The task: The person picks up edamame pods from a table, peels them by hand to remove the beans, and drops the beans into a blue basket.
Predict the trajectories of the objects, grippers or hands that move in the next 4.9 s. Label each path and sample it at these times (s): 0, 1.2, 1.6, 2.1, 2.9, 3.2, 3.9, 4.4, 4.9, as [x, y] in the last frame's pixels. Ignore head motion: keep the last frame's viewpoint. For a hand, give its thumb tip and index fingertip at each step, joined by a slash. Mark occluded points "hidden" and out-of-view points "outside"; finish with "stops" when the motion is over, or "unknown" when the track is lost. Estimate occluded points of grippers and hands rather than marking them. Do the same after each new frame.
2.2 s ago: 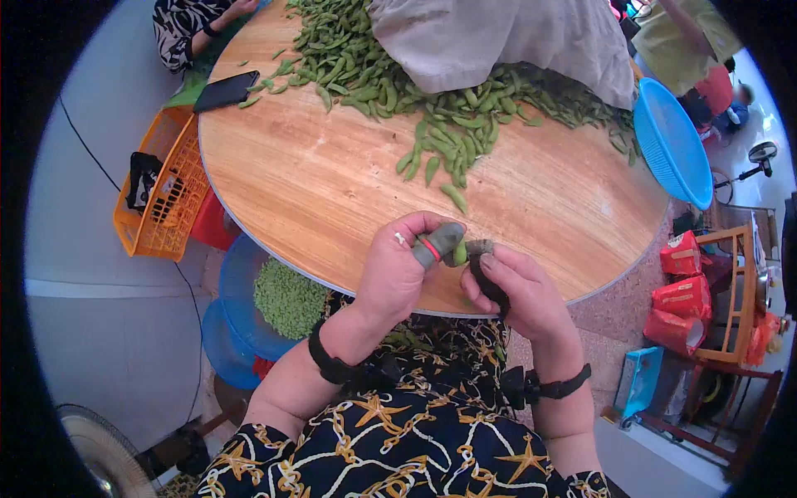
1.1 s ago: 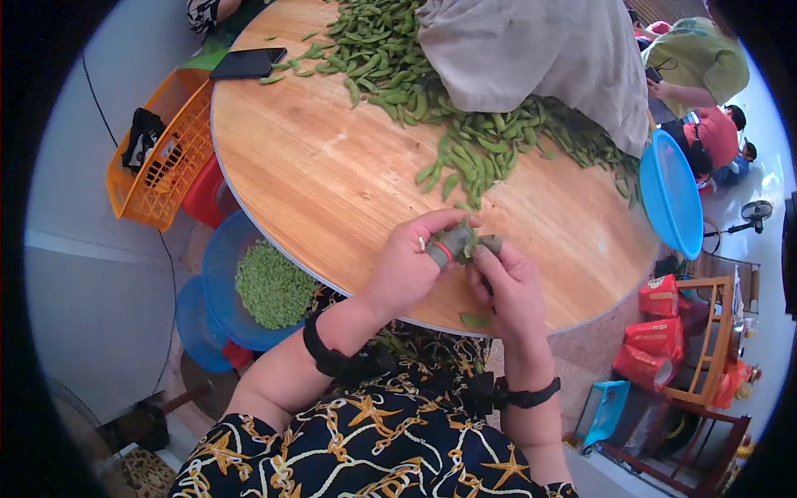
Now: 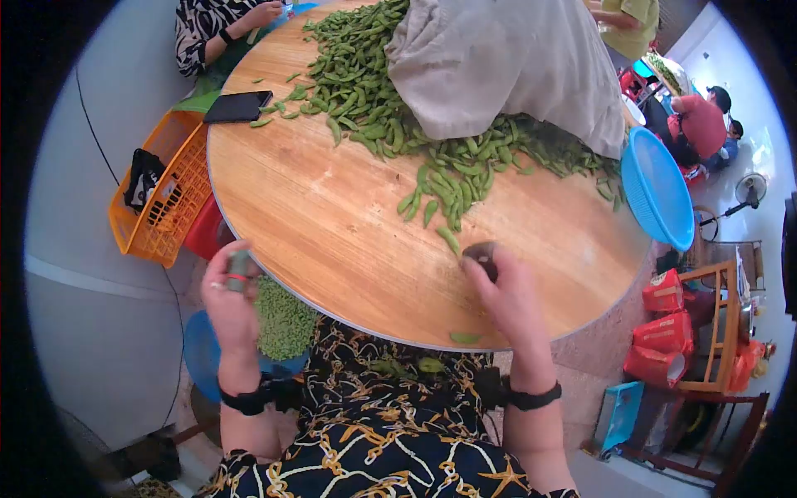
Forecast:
green edamame pod: [448, 239] [443, 282] [444, 295] [427, 271] hidden hidden hidden hidden hidden
green edamame pod: [430, 213] [430, 213] [430, 213] [430, 213] [430, 245] [433, 254] [427, 249] [436, 282] [437, 275]
left hand: [243, 264]/[247, 244] [451, 266]/[443, 262] [446, 271]/[443, 269] [438, 281]/[435, 271] [397, 247]/[406, 246] [425, 271]/[441, 246] [412, 260]/[414, 242] [429, 265]/[434, 267] [440, 277]/[435, 274]
right hand: [460, 270]/[465, 264] [473, 288]/[464, 309] [460, 287]/[452, 301] [444, 282]/[441, 294] [449, 257]/[454, 248] [448, 272]/[453, 265] [435, 273]/[447, 255] [448, 284]/[445, 303] [453, 287]/[450, 309]

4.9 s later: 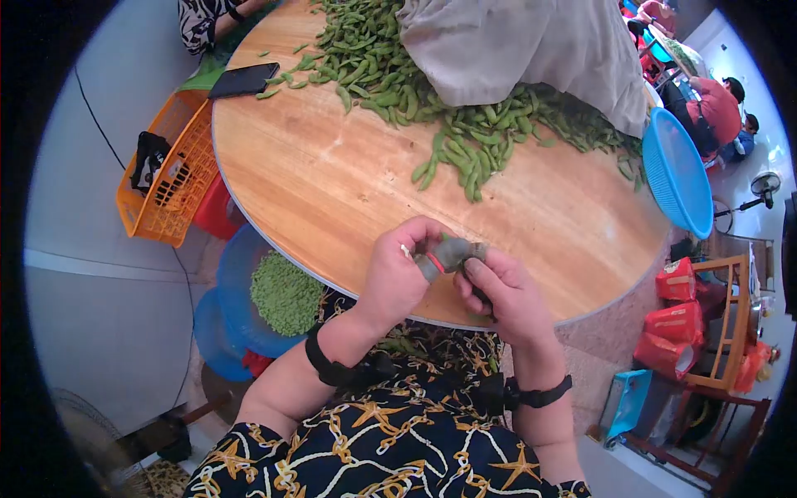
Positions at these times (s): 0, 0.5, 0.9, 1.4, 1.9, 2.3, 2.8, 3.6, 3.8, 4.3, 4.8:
bunch of edamame pods: [466, 159] [466, 159] [475, 159] [471, 230] [471, 230] [471, 230] [471, 230] [471, 230] [471, 230] hidden hidden
green edamame pod: hidden hidden hidden hidden hidden [477, 268] [468, 293] hidden hidden hidden hidden
left hand: [457, 250]/[452, 246] [453, 247]/[451, 236] [435, 250]/[453, 241] [468, 336]/[478, 326] [469, 272]/[475, 253] [478, 256]/[477, 247] [475, 288]/[472, 286] [468, 294]/[484, 253] [448, 316]/[465, 290] [397, 230]/[412, 214] [407, 230]/[419, 199]
right hand: [471, 260]/[467, 284] [468, 242]/[459, 259] [511, 127]/[531, 120] [512, 233]/[519, 219] [487, 267]/[502, 266] [498, 275]/[485, 294] [479, 294]/[474, 315] [482, 271]/[476, 273] [472, 283]/[467, 291] [459, 241]/[462, 234] [467, 222]/[474, 223]

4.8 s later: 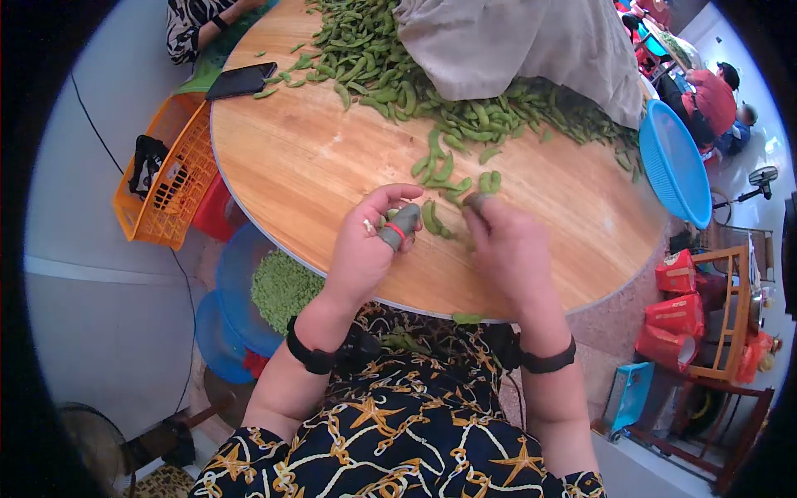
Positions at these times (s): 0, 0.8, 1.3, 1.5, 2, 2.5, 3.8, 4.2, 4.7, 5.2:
green edamame pod: [453, 237] [468, 254] [461, 245] hidden hidden hidden hidden hidden hidden hidden
green edamame pod: hidden [480, 227] [480, 227] [480, 227] [484, 246] [481, 244] [491, 261] hidden hidden hidden
green edamame pod: hidden hidden hidden hidden hidden hidden [479, 229] [479, 229] [467, 236] [456, 243]
left hand: [410, 222]/[421, 192] [465, 235]/[467, 236] [485, 266]/[474, 251] [482, 264]/[476, 245] [479, 264]/[493, 234] [477, 261]/[484, 219] [487, 281]/[481, 262] [475, 306]/[467, 300] [248, 260]/[252, 241] [363, 262]/[368, 242]
right hand: [469, 214]/[475, 215] [484, 261]/[476, 277] [480, 268]/[475, 271] [489, 264]/[482, 272] [486, 263]/[490, 252] [491, 255]/[487, 258] [507, 241]/[502, 243] [471, 283]/[471, 277] [450, 253]/[462, 245] [469, 258]/[473, 251]

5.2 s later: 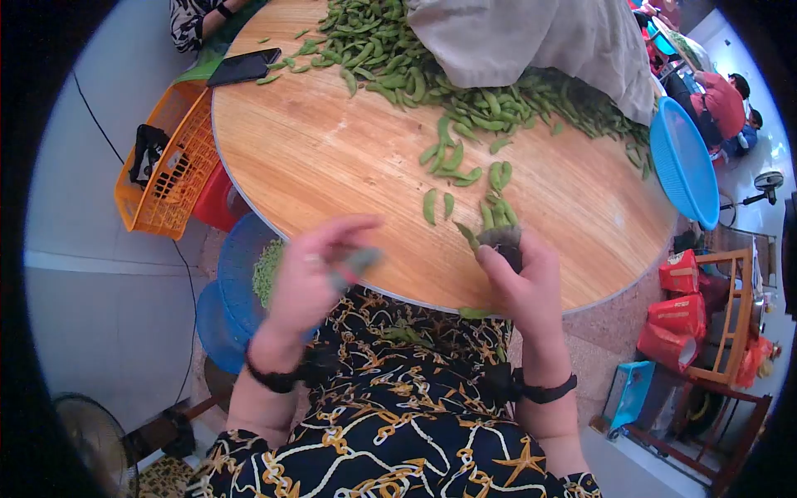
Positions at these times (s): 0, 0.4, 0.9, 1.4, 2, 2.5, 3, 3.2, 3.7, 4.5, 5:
green edamame pod: [467, 235] [468, 236] [476, 268] [449, 251] [431, 245] [441, 249] [391, 213] hidden hidden hidden hidden
green edamame pod: [430, 207] [430, 207] [430, 207] [430, 207] [430, 207] [430, 207] [430, 207] [428, 220] [485, 271] [469, 240] [475, 258]
left hand: [369, 254]/[374, 232] [467, 250]/[467, 242] [469, 255]/[473, 249] [461, 265]/[459, 262] [441, 259]/[447, 254] [446, 274]/[452, 259] [400, 230]/[390, 189] [417, 254]/[413, 202] [481, 288]/[486, 262] [478, 258]/[465, 252] [482, 235]/[488, 247]
right hand: [480, 252]/[484, 244] [490, 270]/[480, 286] [486, 269]/[476, 288] [465, 276]/[455, 285] [466, 268]/[456, 290] [457, 275]/[447, 287] [449, 221]/[447, 205] [456, 223]/[451, 206] [486, 282]/[475, 287] [486, 277]/[475, 292] [499, 265]/[481, 280]

